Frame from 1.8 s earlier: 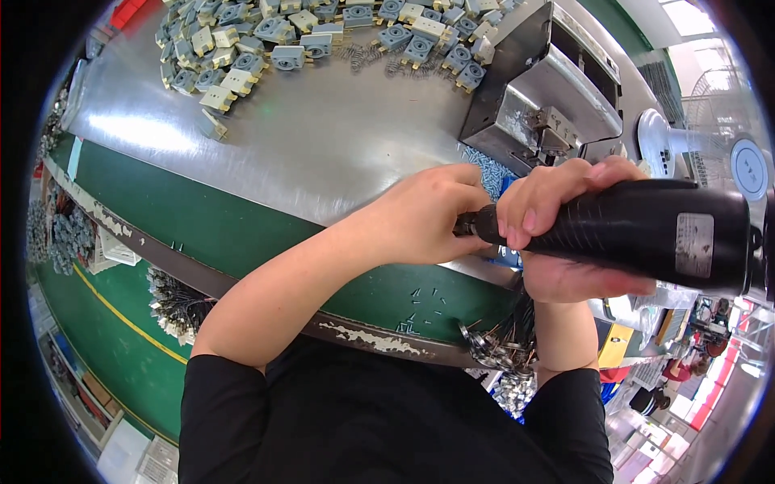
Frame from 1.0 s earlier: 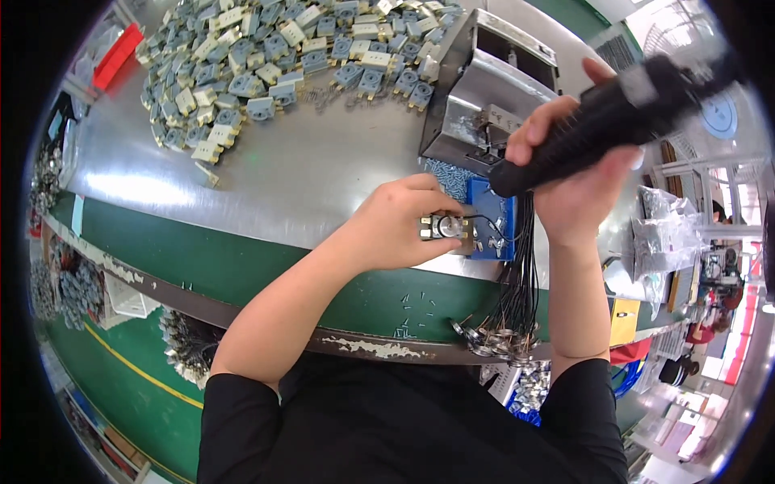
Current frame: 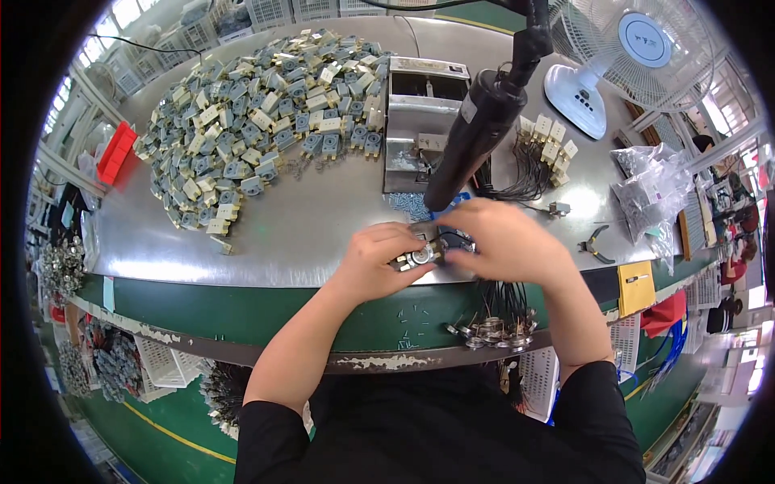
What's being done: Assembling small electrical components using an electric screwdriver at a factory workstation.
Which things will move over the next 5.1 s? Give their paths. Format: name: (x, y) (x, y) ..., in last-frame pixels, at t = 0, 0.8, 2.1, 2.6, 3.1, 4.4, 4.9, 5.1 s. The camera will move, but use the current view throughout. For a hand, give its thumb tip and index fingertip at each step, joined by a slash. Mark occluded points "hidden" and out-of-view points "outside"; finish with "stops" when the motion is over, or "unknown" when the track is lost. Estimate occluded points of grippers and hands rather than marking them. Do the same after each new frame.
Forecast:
round metal cap with black wire: hidden hidden hidden hidden (391, 240) (421, 256) (425, 269) (430, 271)
left hand: (428, 264)/(422, 246) (425, 259)/(406, 240) (451, 305)/(444, 299) (444, 286)/(434, 276) (402, 238)/(393, 225) (421, 258)/(436, 234) (433, 288)/(436, 277) (432, 284)/(436, 269)
right hand: (457, 254)/(450, 222) (433, 259)/(428, 235) (503, 253)/(508, 242) (583, 181)/(558, 182) (421, 245)/(412, 235) (440, 253)/(448, 249) (427, 270)/(450, 258) (428, 265)/(451, 257)

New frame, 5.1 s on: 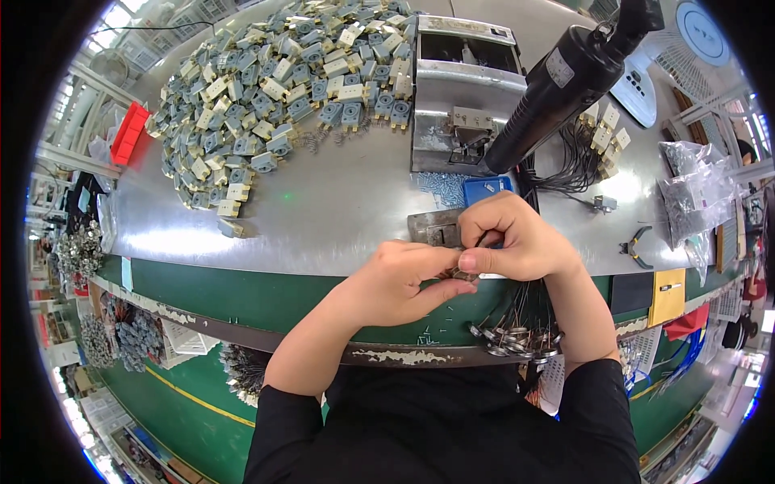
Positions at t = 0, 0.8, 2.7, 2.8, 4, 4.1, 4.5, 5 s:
grey and cream switch housing: (230, 227) (230, 227) (231, 242) (234, 239) (415, 244) (425, 237) (445, 238) (449, 235)
round metal cap with black wire: (459, 271) (431, 221) (568, 172) (548, 175) (531, 152) (529, 152) (526, 158) (512, 166)
left hand: (459, 285)/(466, 269) (442, 224)/(451, 218) (226, 246)/(231, 225) (227, 249)/(232, 229) (430, 255)/(413, 187) (434, 255)/(428, 197) (444, 254)/(448, 221) (443, 248)/(439, 233)
right hand: (456, 267)/(484, 257) (468, 241)/(444, 214) (509, 219)/(505, 206) (507, 221)/(503, 207) (509, 203)/(513, 193) (511, 203)/(514, 196) (509, 206)/(512, 199) (506, 207)/(496, 200)

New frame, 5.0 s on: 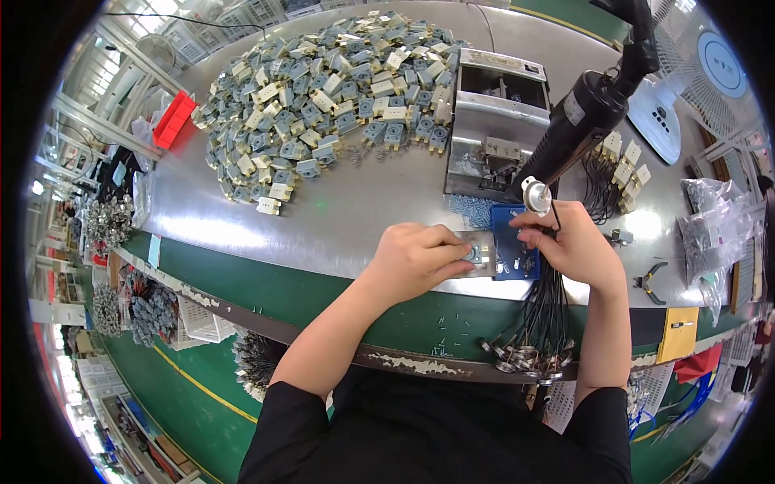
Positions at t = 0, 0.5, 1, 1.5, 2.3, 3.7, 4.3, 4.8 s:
round metal cap with black wire: (536, 196) (542, 210) (508, 228) (507, 214) (458, 238) (471, 257) stops
left hand: (467, 266)/(465, 252) (392, 154)/(393, 145) (393, 161)/(393, 152) (459, 252)/(464, 240) (462, 254)/(464, 220) (471, 271)/(473, 249) stops
right hand: (528, 233)/(519, 226) (528, 234)/(523, 228) (532, 261)/(527, 254) (530, 226)/(515, 223) (494, 246)/(484, 234) (500, 254)/(497, 249) (503, 248)/(496, 242) (499, 243)/(489, 228)

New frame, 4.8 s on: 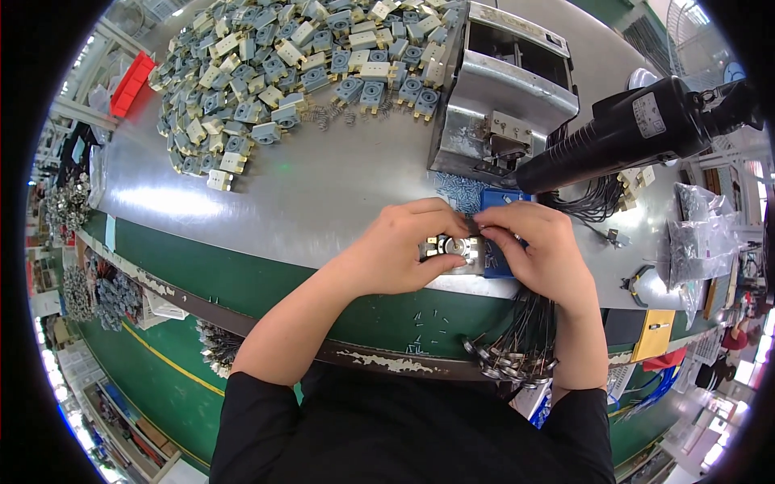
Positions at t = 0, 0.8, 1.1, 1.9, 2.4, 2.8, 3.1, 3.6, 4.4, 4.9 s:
black electric screwdriver: (615, 137) (615, 137) (615, 137) (615, 137) (644, 99) (629, 94) (621, 90) (640, 116) (598, 157) (600, 181)
right hand: (492, 235)/(482, 219) (479, 244)/(480, 232) (479, 243)/(480, 233) (690, 186)/(666, 107) (733, 143)/(611, 33) (713, 127)/(601, 30) (707, 116)/(595, 28) (738, 163)/(613, 41) (704, 234)/(567, 61) (685, 280)/(568, 74)

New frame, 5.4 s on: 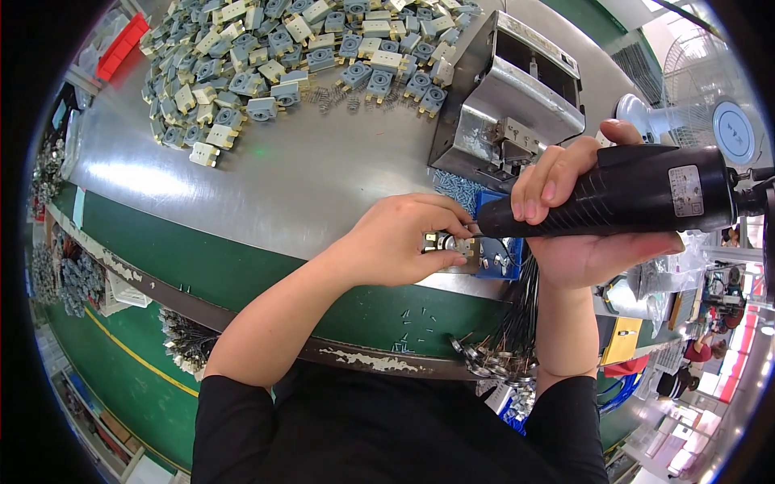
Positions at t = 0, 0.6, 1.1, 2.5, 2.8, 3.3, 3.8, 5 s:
black electric screwdriver: (612, 195) (610, 191) (620, 194) (614, 223) (605, 221) (600, 241) (594, 245) (626, 115)
right hand: (686, 279)/(607, 97) (687, 277)/(602, 95) (702, 267)/(602, 93) (684, 300)/(618, 131) (680, 310)/(602, 125) (649, 346)/(581, 186) (642, 345)/(565, 197) (704, 148)/(618, 58)

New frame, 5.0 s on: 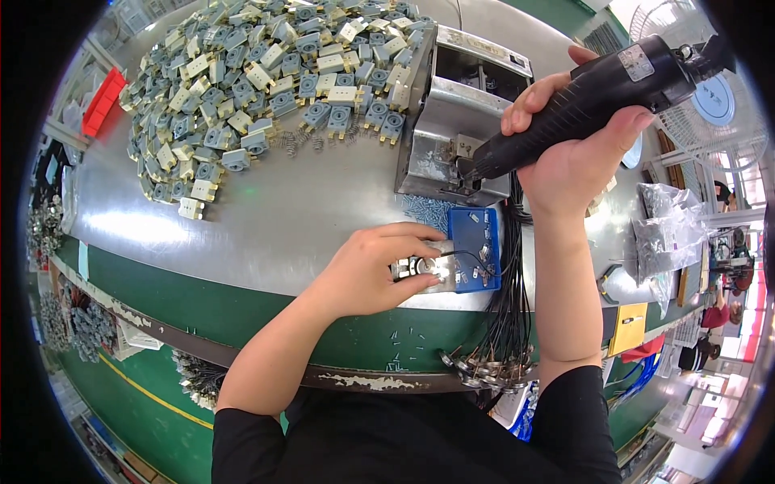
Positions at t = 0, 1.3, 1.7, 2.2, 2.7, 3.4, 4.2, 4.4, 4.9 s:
black electric screwdriver: (581, 106) (545, 224) (549, 241) (572, 202) (527, 138) (598, 148) stops
grey and cream switch housing: (415, 267) (417, 268) (415, 267) (425, 265) (429, 288) (419, 273) (650, 199) (607, 147) hidden
round metal cap with black wire: (421, 265) (419, 265) (418, 264) (428, 264) (433, 286) (428, 270) (648, 198) hidden hidden
left hand: (432, 280)/(433, 257) (437, 285)/(437, 256) (435, 283)/(436, 257) (433, 283)/(435, 257) (434, 291)/(435, 279) (428, 279)/(423, 262) (446, 345)/(449, 325) (440, 347)/(444, 333) (443, 369)/(452, 345)
right hand: (665, 125)/(562, 48) (613, 325)/(460, 162) (595, 345)/(457, 182) (669, 312)/(518, 84) (590, 157)/(506, 82) (444, 286)/(437, 252) (644, 199)/(621, 187) (598, 138)/(605, 154) (507, 263)/(516, 263)

